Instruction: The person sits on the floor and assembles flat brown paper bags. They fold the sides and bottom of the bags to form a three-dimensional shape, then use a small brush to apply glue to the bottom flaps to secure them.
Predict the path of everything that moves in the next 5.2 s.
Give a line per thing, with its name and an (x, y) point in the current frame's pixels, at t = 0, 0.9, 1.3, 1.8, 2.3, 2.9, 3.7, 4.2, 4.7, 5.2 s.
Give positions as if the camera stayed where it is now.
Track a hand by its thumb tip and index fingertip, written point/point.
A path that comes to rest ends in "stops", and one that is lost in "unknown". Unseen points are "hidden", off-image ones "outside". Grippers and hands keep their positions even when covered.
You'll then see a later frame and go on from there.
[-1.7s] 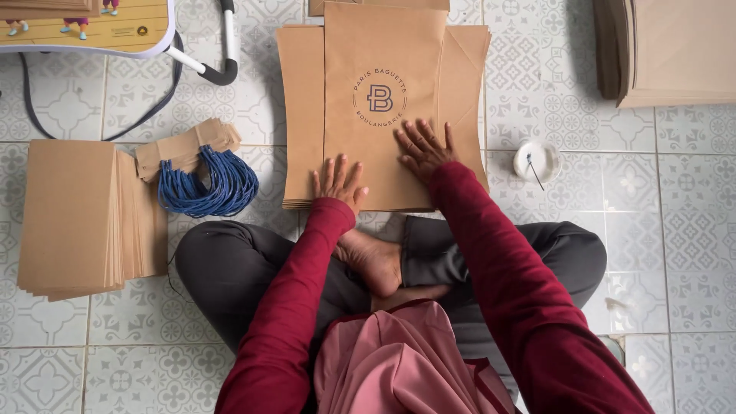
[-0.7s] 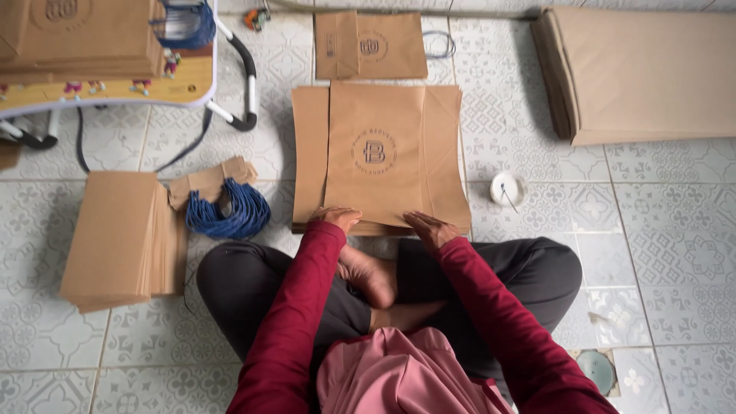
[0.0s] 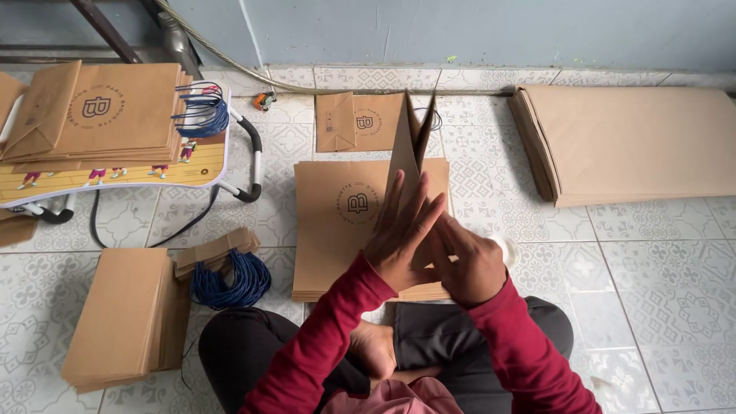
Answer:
brown paper bag with logo: (414, 173) (445, 182) (416, 194) (405, 193) (402, 188) (391, 187) (397, 192) (402, 190) (403, 190) (413, 193)
left hand: (451, 274)/(446, 197) (394, 240)/(395, 222) (383, 241)/(372, 219) (380, 210)/(385, 209) (392, 239)/(402, 213) (387, 232)/(393, 222) (417, 256)/(426, 253) (409, 248)/(423, 252) (416, 256)/(416, 263) (418, 255)/(417, 250)
right hand: (434, 237)/(431, 205) (466, 227)/(414, 208) (468, 247)/(472, 236) (449, 205)/(426, 176) (419, 252)/(419, 204) (418, 244)/(404, 215) (434, 226)/(427, 224) (432, 220)/(429, 222) (424, 232)/(425, 229) (412, 250)/(422, 240)

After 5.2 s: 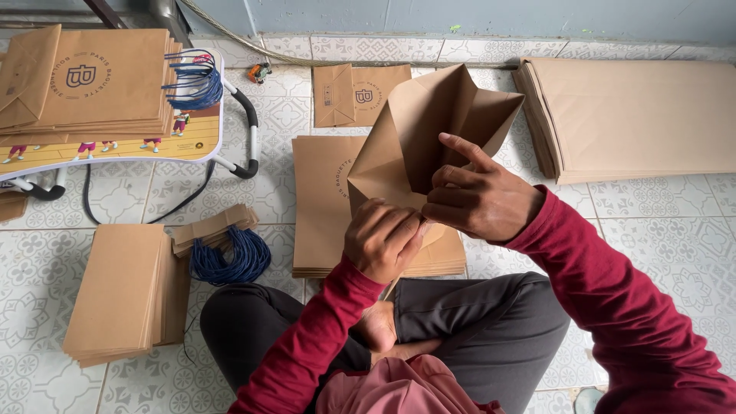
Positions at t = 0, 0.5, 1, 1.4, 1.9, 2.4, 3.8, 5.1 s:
brown paper bag with logo: (420, 161) (427, 178) (444, 206) (452, 218) (452, 207) (431, 168) (432, 191) (448, 192)
left hand: (424, 226)/(423, 220) (379, 188)/(360, 159) (390, 186)/(400, 187) (399, 190)/(416, 183) (399, 163)/(385, 126) (456, 281)/(413, 228) (395, 206)/(410, 220) (425, 243)/(424, 232)
right hand: (419, 220)/(428, 210) (457, 206)/(455, 199) (462, 182)/(461, 154) (440, 169)/(444, 170) (459, 147)/(450, 138) (476, 93)/(472, 100) (481, 216)/(452, 190) (467, 245)/(465, 236)

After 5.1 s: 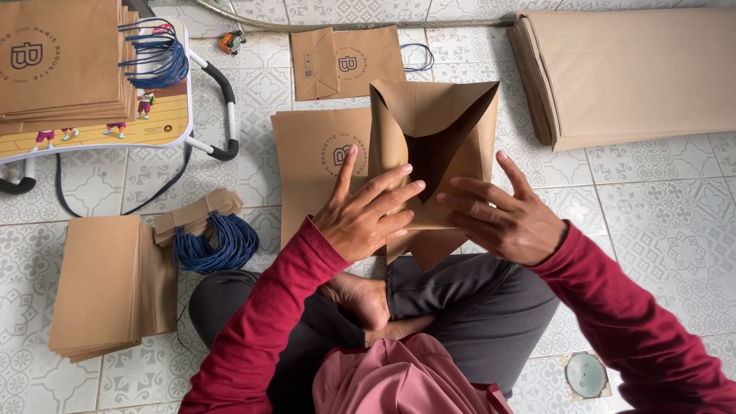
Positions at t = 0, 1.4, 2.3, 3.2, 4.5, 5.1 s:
brown paper bag with logo: (432, 170) (409, 157) (430, 188) (384, 171) (369, 200) (369, 201)
left hand: (409, 226)/(409, 214) (445, 224)/(442, 209) (366, 173)/(373, 170) (353, 190)/(354, 178) (328, 244)/(333, 225) (331, 239)/(340, 227)
right hand: (453, 227)/(451, 217) (440, 216)/(453, 214) (479, 223)/(465, 182) (419, 184)/(431, 187) (417, 235)/(416, 210) (411, 231)/(411, 210)

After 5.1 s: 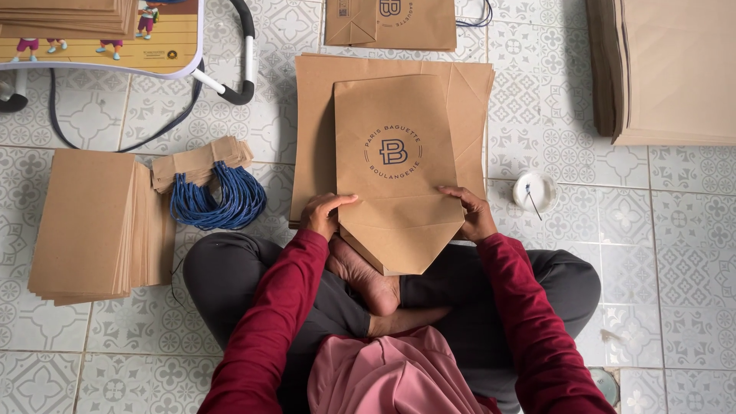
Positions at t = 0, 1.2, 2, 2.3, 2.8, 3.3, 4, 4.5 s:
brown paper bag with logo: (396, 173) (397, 176) (405, 159) stops
left hand: (346, 209)/(358, 198) (342, 218)/(355, 210) (351, 174)/(346, 166) (352, 186)/(346, 157) (382, 210)/(362, 183) (391, 218)/(376, 190) (387, 217)/(384, 192) (383, 196)/(377, 170)
right hand: (437, 214)/(442, 190) (431, 222)/(427, 211) (440, 185)/(455, 182) (441, 191)/(461, 159) (419, 215)/(436, 188) (406, 215)/(420, 192) (385, 207)/(385, 190) (388, 212)/(386, 194)

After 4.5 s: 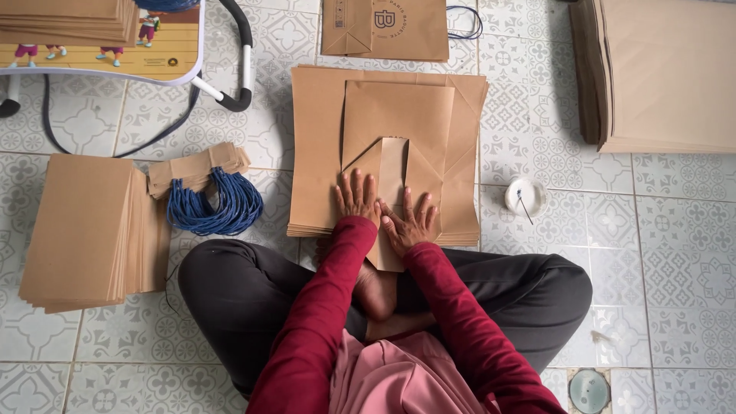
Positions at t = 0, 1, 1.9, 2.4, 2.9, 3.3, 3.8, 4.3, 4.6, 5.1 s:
brown paper bag with logo: (394, 168) (400, 163) (392, 148) stops
stack of brown cardboard inserts: (85, 231) (85, 231) (85, 231) (90, 221) (78, 218) (155, 187) (136, 182) stops
bundle of blue cord handles with paper tabs: (209, 191) (209, 191) (209, 191) (209, 191) (209, 191) (209, 191) (230, 172) (253, 144) (241, 126) (241, 126)
left hand: (376, 204)/(370, 177) (381, 211)/(366, 188) (201, 210)/(168, 192) (13, 242)/(17, 241) outside/(39, 240) (151, 237)/(144, 241) (102, 189)/(72, 171) (164, 201)/(102, 171) (164, 201)/(102, 172) (170, 204)/(102, 174)
right hand: (381, 219)/(380, 202) (410, 194)/(418, 171) (253, 190)/(246, 172) (115, 181)/(151, 177) (38, 221)/(116, 207) (90, 191)/(155, 182) (266, 223)/(262, 230) (281, 195)/(285, 195) (269, 194)/(272, 187) (177, 141)/(176, 116)

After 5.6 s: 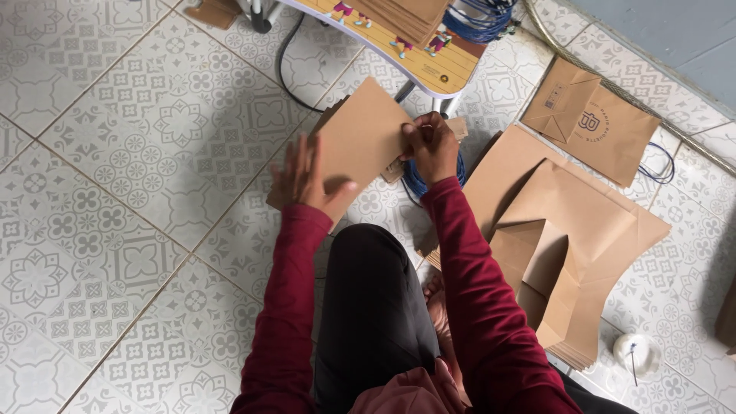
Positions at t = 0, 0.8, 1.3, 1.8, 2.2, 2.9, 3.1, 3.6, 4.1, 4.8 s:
brown paper bag with logo: (552, 247) (552, 247) (558, 253) (568, 258) (560, 257) (555, 257) (553, 257) (559, 258) (556, 257) (544, 256)
single brown cardboard insert: (347, 147) (586, 286) (596, 309) (550, 284) (543, 286) (545, 290) (549, 290) (548, 289) (544, 289) (538, 291)
left hand: (354, 185)/(316, 136) (511, 245)/(507, 244) (520, 280)/(523, 238) (521, 267)/(512, 231) (517, 268)/(512, 234) (519, 274)/(514, 241) (517, 278)/(513, 244) (519, 268)/(513, 236) (518, 272)/(512, 238) (496, 303)/(534, 278)
right hand: (409, 128)/(415, 126) (639, 331)/(632, 338) (642, 355)/(644, 365) (594, 319)/(592, 325) (583, 317)/(579, 322) (584, 317)/(581, 322) (588, 317)/(582, 322) (588, 320)/(585, 326) (586, 321)/(582, 325) (545, 307)/(553, 299)

